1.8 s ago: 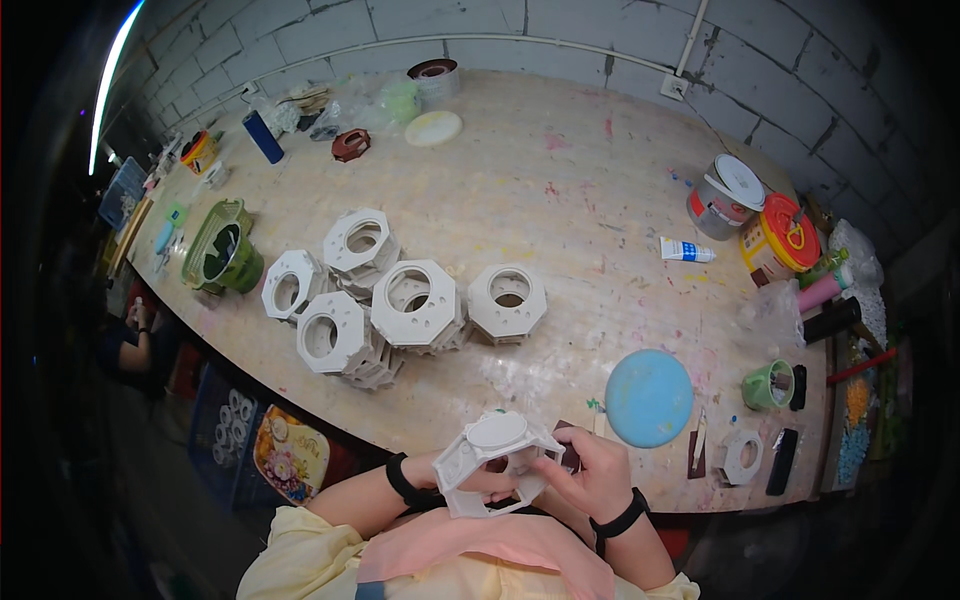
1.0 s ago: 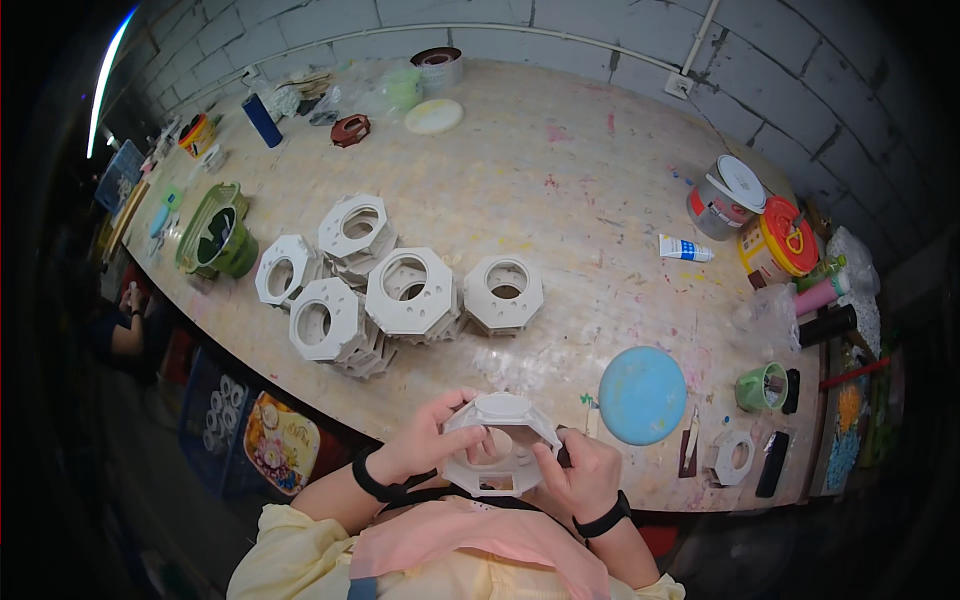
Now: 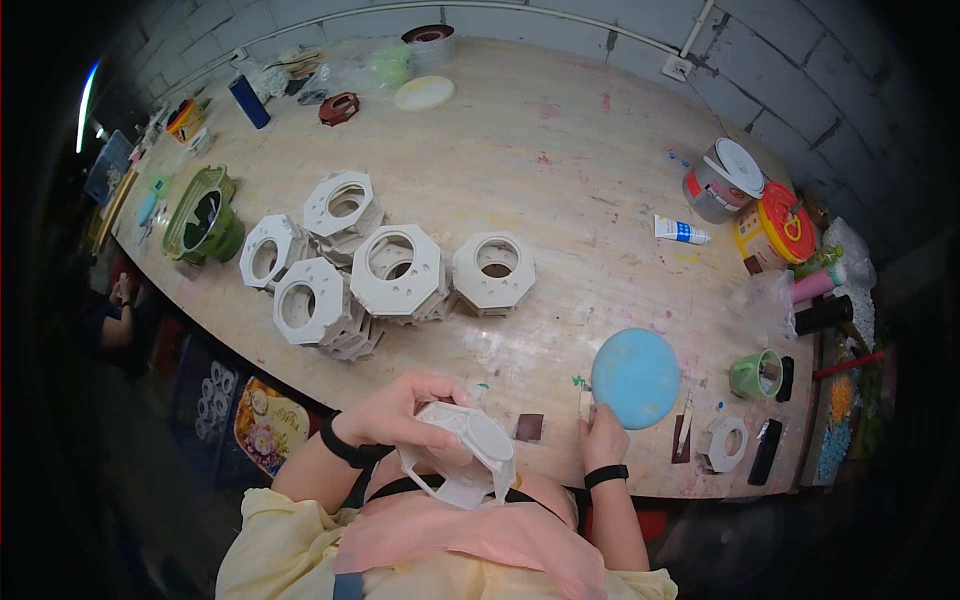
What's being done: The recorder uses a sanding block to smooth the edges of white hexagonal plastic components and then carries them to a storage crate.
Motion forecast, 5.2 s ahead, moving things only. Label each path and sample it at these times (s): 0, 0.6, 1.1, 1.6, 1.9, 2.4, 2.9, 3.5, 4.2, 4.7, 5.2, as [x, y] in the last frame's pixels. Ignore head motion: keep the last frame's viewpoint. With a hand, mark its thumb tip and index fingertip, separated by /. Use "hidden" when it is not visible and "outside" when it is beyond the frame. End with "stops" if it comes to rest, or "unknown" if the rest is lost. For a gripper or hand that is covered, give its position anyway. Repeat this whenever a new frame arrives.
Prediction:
white octagonal plastic frame: [461, 454] [469, 465] stops
small scraper knife with pale handle: [586, 408] [565, 444] [525, 453] [524, 453] [526, 453] [526, 453] [527, 455] [527, 456] [529, 456] [539, 452] [531, 456]
left hand: [452, 442]/[467, 411] [486, 458]/[493, 435] [496, 465]/[499, 443] stops
right hand: [582, 422]/[595, 412] [574, 457]/[570, 444] [532, 473]/[550, 481] stops

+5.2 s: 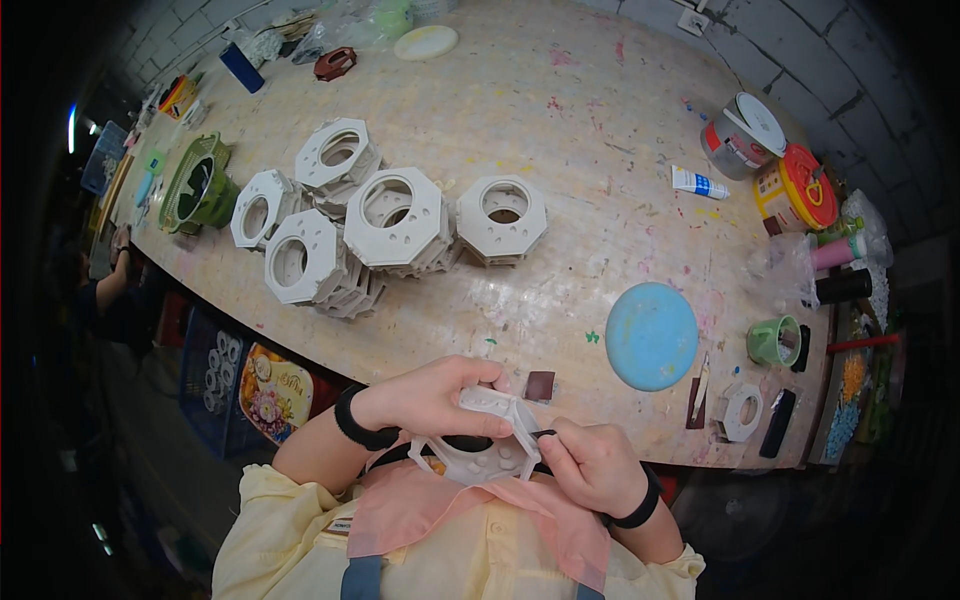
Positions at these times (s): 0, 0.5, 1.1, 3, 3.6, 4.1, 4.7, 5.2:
small scraper knife with pale handle: [546, 433] [546, 433] [547, 438] [561, 430] [542, 428] [517, 445] stops
right hand: [541, 443]/[558, 450] [540, 443]/[559, 447] [540, 449]/[553, 447] [551, 447]/[565, 448] [546, 428]/[554, 430] [523, 430]/[549, 443] [519, 436]/[552, 441] [516, 438]/[553, 439]

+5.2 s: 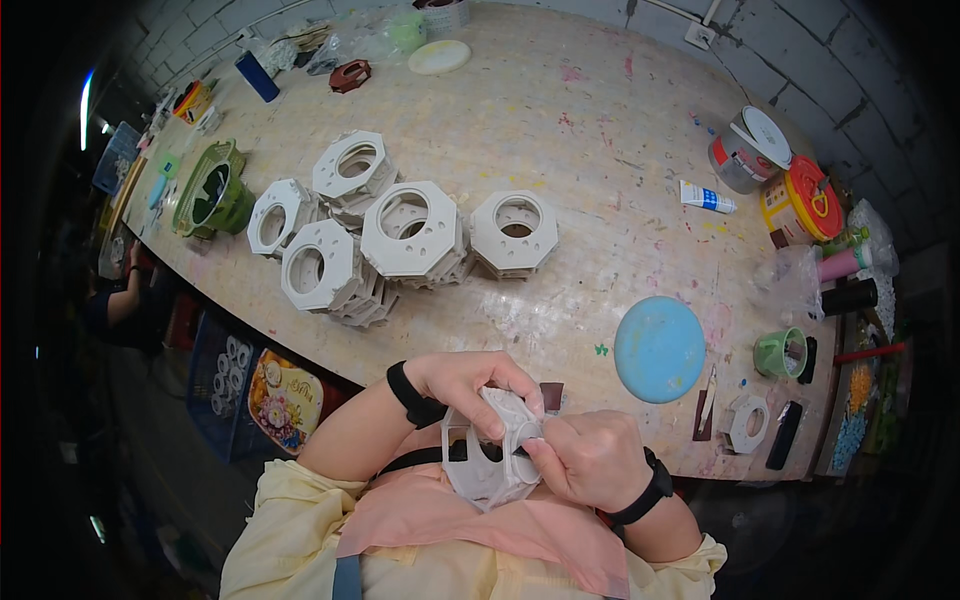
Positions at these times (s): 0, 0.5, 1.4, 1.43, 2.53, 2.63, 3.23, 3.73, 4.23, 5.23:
white octagonal plastic frame: [490, 447] [490, 451] [490, 452] [490, 452] [505, 371] [502, 374] [497, 397] [496, 398] [469, 367] [477, 429]
dark red square sanding pad: [550, 396] [550, 396] [550, 396] [550, 396] [559, 402] [559, 402] [564, 410] [593, 377] [609, 394] [578, 413]
small scraper knife with pale handle: [522, 450] [536, 455] [560, 459] [561, 459] [574, 365] [572, 376] stops
left hand: [494, 444]/[533, 422] [492, 447]/[530, 428] [495, 449]/[532, 430] [495, 449]/[532, 429] [489, 374]/[486, 338] [490, 386]/[481, 340] [500, 420]/[489, 376] [498, 424]/[487, 380] [470, 387]/[470, 350] [490, 405]/[500, 389]
right hand: [526, 444]/[561, 446] [524, 452]/[559, 448] [523, 458]/[556, 448] [524, 458]/[557, 449] [549, 403]/[565, 390] [553, 397]/[567, 389] [566, 410]/[575, 389] [582, 385]/[588, 366] [606, 396]/[607, 381] [574, 421]/[575, 398]

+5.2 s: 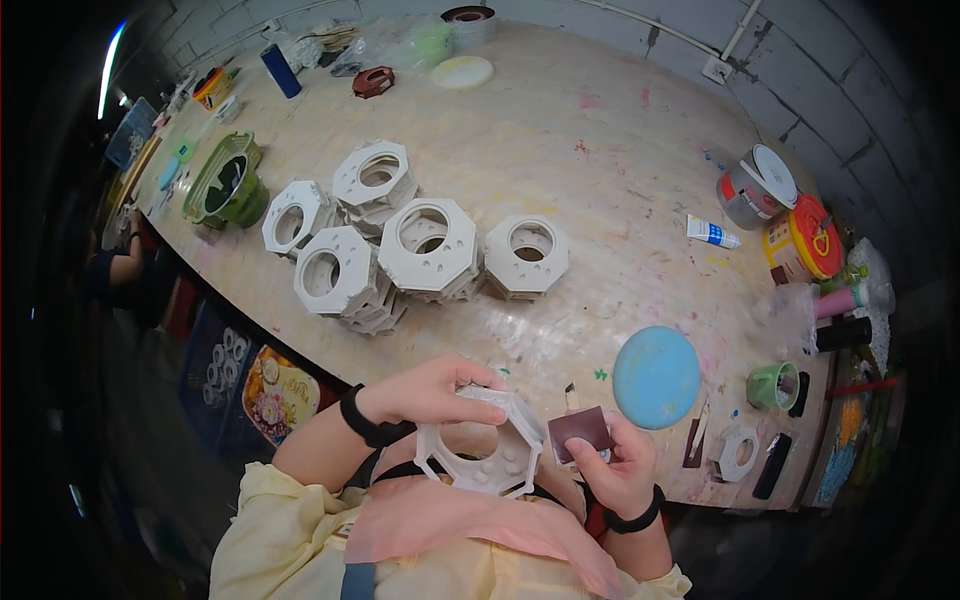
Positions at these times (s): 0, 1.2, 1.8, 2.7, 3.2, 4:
white octagonal plastic frame: [480, 442] [489, 454] [519, 400] [517, 411] [540, 416] [542, 418]
dark red square sanding pad: [579, 433] [584, 464] [620, 431] [575, 443] [575, 444] hidden
left hand: [495, 420]/[505, 406] [516, 436]/[526, 424] [509, 433]/[515, 381] [511, 439]/[508, 395] [518, 462]/[517, 412] [521, 448]/[531, 390]
right hand: [575, 441]/[577, 419] [579, 461]/[576, 446] [611, 433]/[635, 389] [570, 440]/[570, 433] [548, 435]/[540, 414] [512, 477]/[515, 455]

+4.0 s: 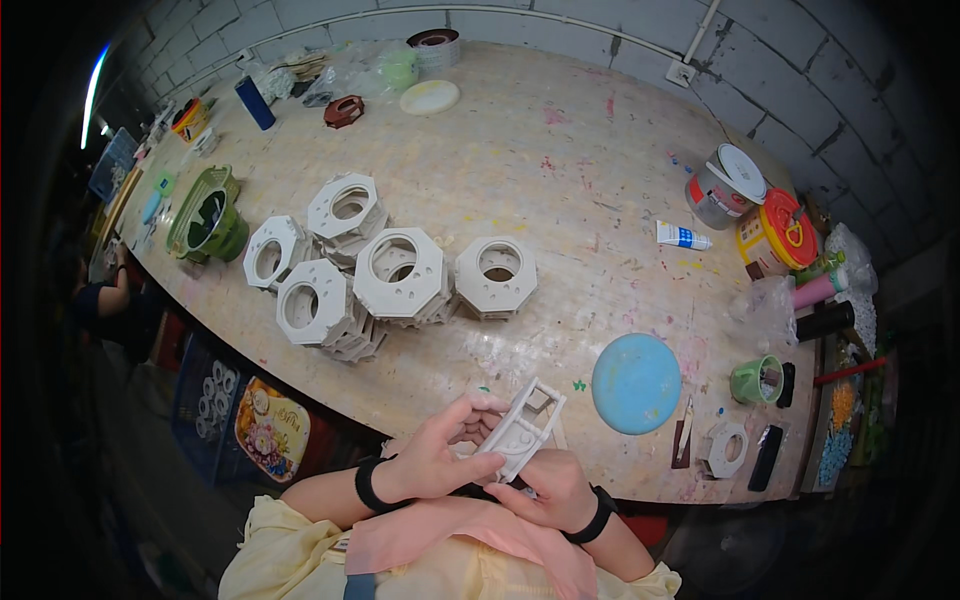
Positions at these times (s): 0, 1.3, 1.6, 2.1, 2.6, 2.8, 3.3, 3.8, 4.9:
white octagonal plastic frame: [518, 432] [510, 433] [514, 433] [506, 436] [503, 421] [510, 423] [513, 426] [512, 429] [460, 440]
dark red square sanding pad: hidden hidden [534, 448] [505, 471] [539, 449] [536, 445] [521, 464] hidden [578, 442]
left hand: [499, 461]/[505, 406] [493, 467]/[504, 413] [493, 491]/[507, 435] [485, 454]/[500, 415] [493, 465]/[498, 436] [492, 479]/[501, 452] [489, 486]/[498, 449] [490, 432]/[503, 424] [496, 429]/[505, 398]
right hand: [494, 490]/[495, 468] [492, 495]/[510, 473] [525, 471]/[525, 460] [496, 500]/[509, 484] [511, 476]/[526, 463] [524, 462]/[532, 455] [503, 491]/[517, 476] [493, 491]/[517, 478] [553, 460]/[572, 430]

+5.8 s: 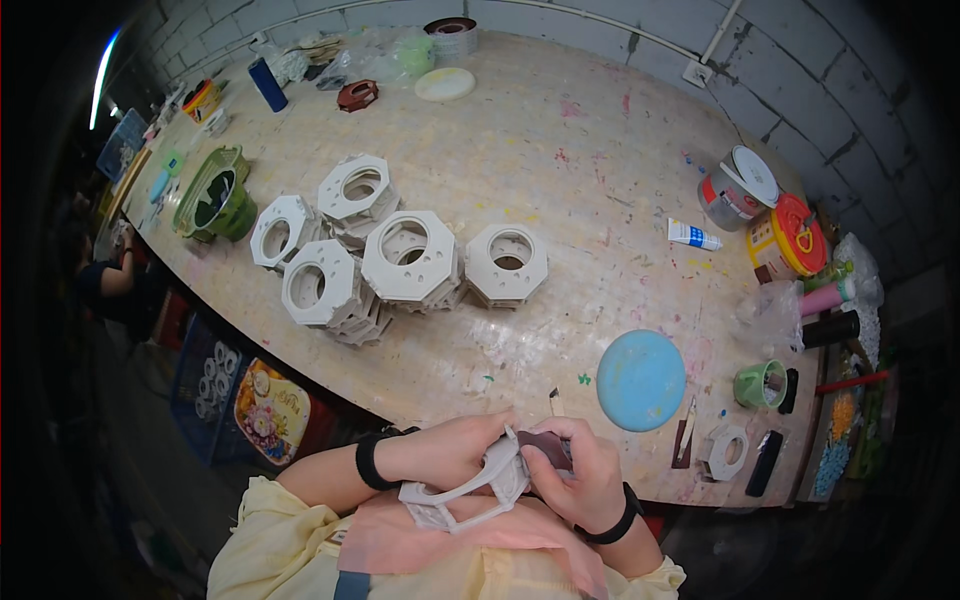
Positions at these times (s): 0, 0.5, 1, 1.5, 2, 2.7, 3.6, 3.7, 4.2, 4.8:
white octagonal plastic frame: [466, 481] [468, 486] [463, 486] [465, 486] [465, 487] [463, 486] [486, 435] [489, 435] [511, 419] [538, 402]
dark red square sanding pad: [545, 451] [543, 445] [542, 459] [553, 463] [553, 464] [550, 459] [538, 449] [541, 448] [542, 440] [557, 429]
left hand: [511, 481]/[519, 437] [505, 475]/[515, 441] [504, 472]/[516, 446] [506, 479]/[512, 448] [503, 476]/[517, 450] [491, 466]/[510, 437] [481, 399]/[490, 369] [482, 405]/[491, 373] [463, 380]/[478, 351] [467, 403]/[489, 371]
right hand: [529, 449]/[541, 425] [528, 448]/[538, 429] [526, 451]/[535, 431] [539, 460]/[540, 438] [539, 466]/[540, 443] [539, 464]/[541, 439] [500, 459]/[521, 443] [500, 458]/[526, 444] [558, 437]/[545, 419] [591, 427]/[567, 423]

